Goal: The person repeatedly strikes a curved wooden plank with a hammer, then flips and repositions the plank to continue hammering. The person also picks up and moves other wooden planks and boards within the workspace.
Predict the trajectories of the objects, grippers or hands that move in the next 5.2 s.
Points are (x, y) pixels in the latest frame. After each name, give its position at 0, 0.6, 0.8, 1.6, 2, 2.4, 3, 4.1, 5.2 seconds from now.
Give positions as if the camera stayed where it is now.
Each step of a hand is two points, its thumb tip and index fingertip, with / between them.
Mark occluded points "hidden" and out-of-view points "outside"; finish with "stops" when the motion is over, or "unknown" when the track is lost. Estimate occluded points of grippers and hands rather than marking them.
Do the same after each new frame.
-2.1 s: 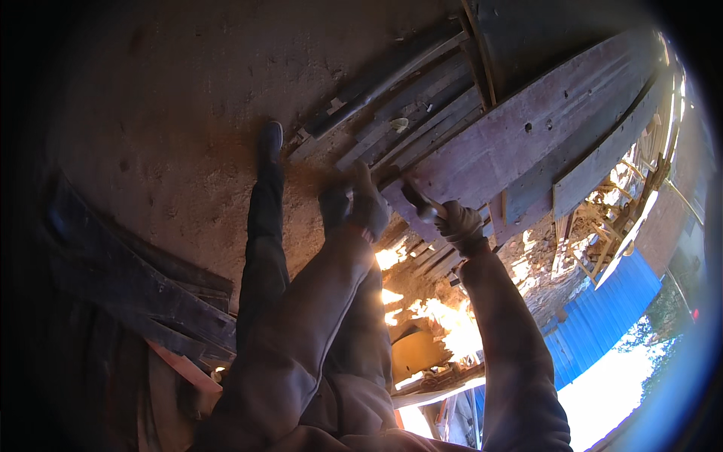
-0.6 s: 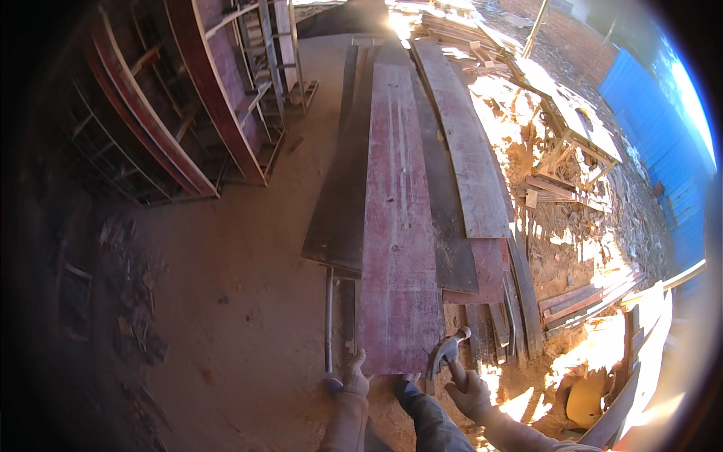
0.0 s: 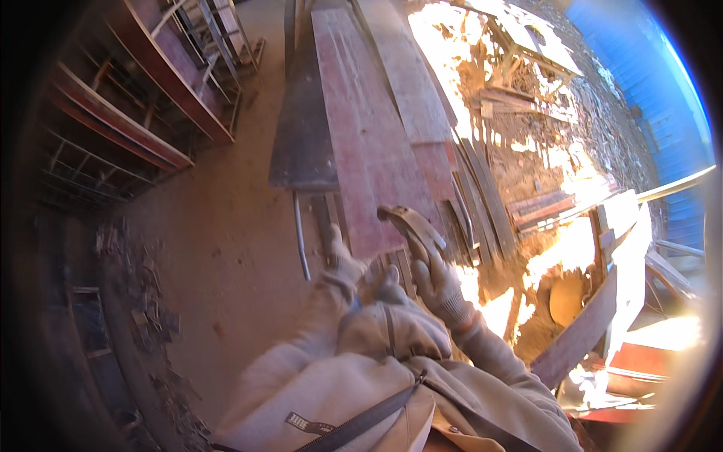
claw hammer with wooden handle: (416, 237) (345, 230) (344, 225) (380, 243) (388, 247) (372, 241) (353, 236) (445, 224) (457, 244)
long reddish plywood plank: (364, 124) (347, 128) (343, 129) (350, 133) (347, 136) (347, 133) (341, 135) (360, 148) (356, 145)
left hand: (333, 225)/(364, 223) (324, 225)/(348, 223) (325, 226)/(343, 226) (328, 222)/(342, 225) (322, 220)/(339, 225) (327, 225)/(338, 230) (317, 228)/(338, 231) (366, 248)/(353, 241) (352, 242)/(342, 240)
right hand: (414, 263)/(418, 259) (351, 246)/(370, 241) (351, 247)/(371, 243) (384, 273)/(392, 266) (374, 263)/(379, 248) (375, 262)/(381, 250) (360, 250)/(369, 251) (445, 243)/(453, 246) (441, 256)/(445, 251)

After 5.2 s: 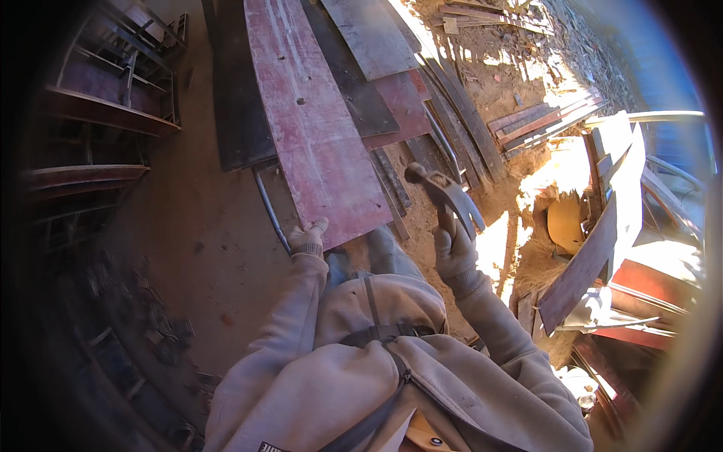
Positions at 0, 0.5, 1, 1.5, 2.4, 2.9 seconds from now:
claw hammer with wooden handle: (445, 206) (390, 209) (427, 188) (419, 199) (406, 220) (410, 203)
long reddish plywood plank: (302, 104) (289, 89) (276, 52) (341, 43) (362, 76) (370, 85)
left hand: (325, 217)/(313, 216) (306, 223)/(296, 221) (304, 221)/(288, 219) (422, 209)/(392, 186) (386, 199)/(382, 220) (375, 177)/(364, 178)
right hand: (428, 224)/(433, 214) (395, 226)/(402, 232) (421, 197)/(417, 212) (388, 211)/(392, 216) (418, 220)/(403, 226) (454, 219)/(438, 227)

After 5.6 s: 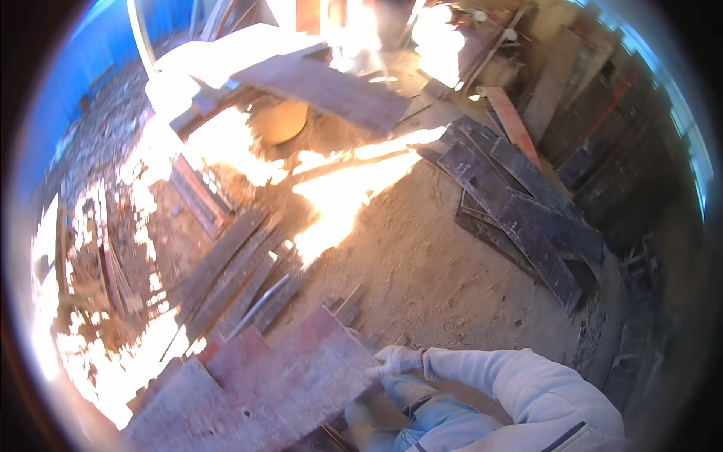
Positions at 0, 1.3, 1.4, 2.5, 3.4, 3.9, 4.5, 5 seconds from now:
claw hammer with wooden handle: hidden hidden hidden (619, 386) (516, 417) (458, 425) (377, 423) (356, 425)
long reddish plywood plank: (265, 401) (594, 258) (597, 264) hidden hidden hidden hidden hidden
left hand: (323, 373)/(299, 366) (597, 245)/(587, 246) (600, 246)/(590, 248) (593, 402)/(583, 397) outside/(466, 449) outside outside outside
right hand: (370, 374)/(371, 370) (590, 329)/(582, 330) (591, 339)/(583, 340) (609, 410)/(610, 406) (524, 417)/(522, 407) (504, 402)/(501, 394) (359, 424)/(362, 421) (339, 423)/(341, 424)

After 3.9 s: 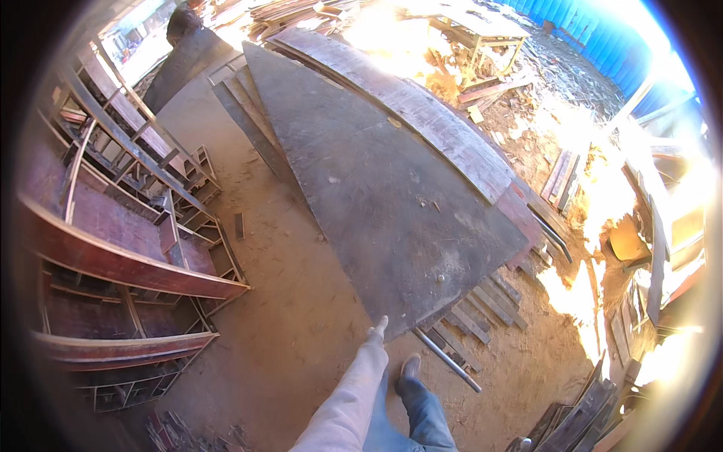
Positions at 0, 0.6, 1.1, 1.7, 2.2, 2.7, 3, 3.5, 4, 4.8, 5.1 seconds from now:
claw hammer with wooden handle: (488, 415) (498, 337) (463, 319) (439, 365) (429, 382) (433, 337) (367, 297) (233, 115) (182, 85) (159, 64) (154, 105)
dark triangular plywood sheet: (378, 198) (363, 179) (357, 201) (307, 219) (304, 205) (315, 178) (302, 161) (284, 99) (262, 82) (197, 65) (194, 95)
left hand: (386, 319)/(374, 331) (327, 333)/(316, 346) (310, 342)/(304, 352) (233, 352)/(240, 361) (243, 336)/(255, 353) (256, 313)/(267, 330) (253, 282)/(262, 300) (216, 185)/(231, 200) (207, 116)/(226, 128) (128, 32)/(146, 23) (108, 52)/(115, 53)
right hand: outside/(498, 450) (506, 319)/(491, 323) (470, 302)/(457, 304) (451, 339)/(443, 335) (444, 343)/(434, 346) (441, 302)/(435, 307) (383, 247)/(394, 247) (232, 99)/(248, 87) (191, 68)/(203, 56) (146, 76)/(166, 60) (151, 109)/(166, 98)

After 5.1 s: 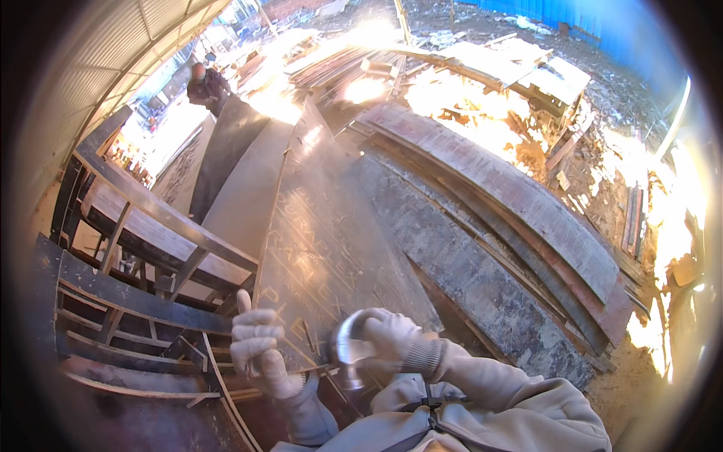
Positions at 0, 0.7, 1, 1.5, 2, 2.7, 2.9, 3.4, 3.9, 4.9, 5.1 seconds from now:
claw hammer with wooden handle: (356, 345) (494, 294) (491, 298) (451, 199) (411, 167) (297, 180) (272, 167) (327, 176) (363, 218) (407, 390) (436, 396)
dark triangular plywood sheet: (328, 249) (360, 259) (367, 260) (356, 218) (342, 189) (288, 185) (274, 192) (258, 192) stops
left hand: (272, 364)/(270, 334) (286, 394)/(285, 375) (288, 391)/(296, 370) (290, 326)/(305, 311) (276, 249)/(290, 242) (250, 200)/(257, 204) (243, 200)/(246, 200) (245, 217)/(250, 214) (296, 245)/(298, 248) (343, 271)/(345, 271) (360, 281)/(361, 281)
right hand: (364, 359)/(367, 328) (497, 270)/(495, 278) (491, 274)/(486, 279) (446, 181)/(448, 184) (403, 155)/(406, 160) (300, 170)/(300, 173) (270, 171)/(270, 173) (324, 176)/(324, 178) (351, 222)/(357, 230) (402, 383)/(398, 386) (430, 389)/(426, 393)

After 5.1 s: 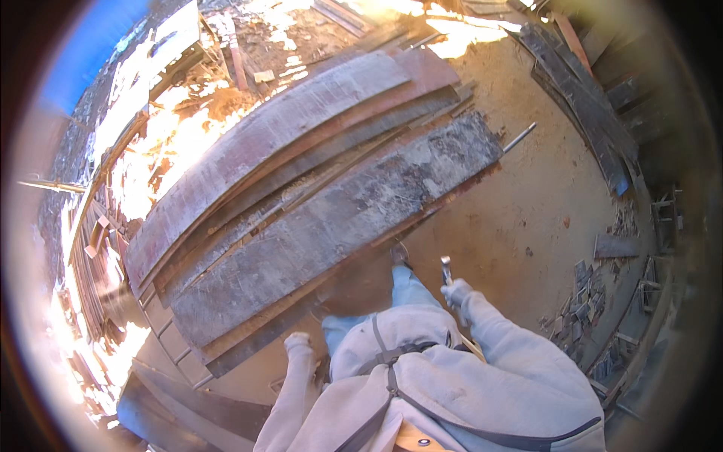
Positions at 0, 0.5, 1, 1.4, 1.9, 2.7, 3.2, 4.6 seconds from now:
claw hammer with wooden handle: (450, 282) (452, 247) (508, 196) (511, 148) (516, 135) (538, 119) (510, 127) (401, 145)
mottled gray plywood plank: (342, 224) (342, 224) (342, 224) (342, 224) (413, 197) (394, 211) (395, 207) (383, 225)
left hand: (307, 339)/(307, 338) (402, 240)/(416, 246) (420, 240)/(416, 244) (443, 239)/(447, 245) (441, 218)/(447, 224) (461, 187)/(464, 203) (463, 186)/(466, 197) (477, 187)/(477, 193)
right hand: (440, 288)/(444, 292) (448, 254)/(450, 261) (509, 209)/(514, 208) (504, 155)/(507, 156) (509, 140)/(509, 145) (534, 126)/(539, 126) (509, 125)/(506, 128) (414, 149)/(410, 142)

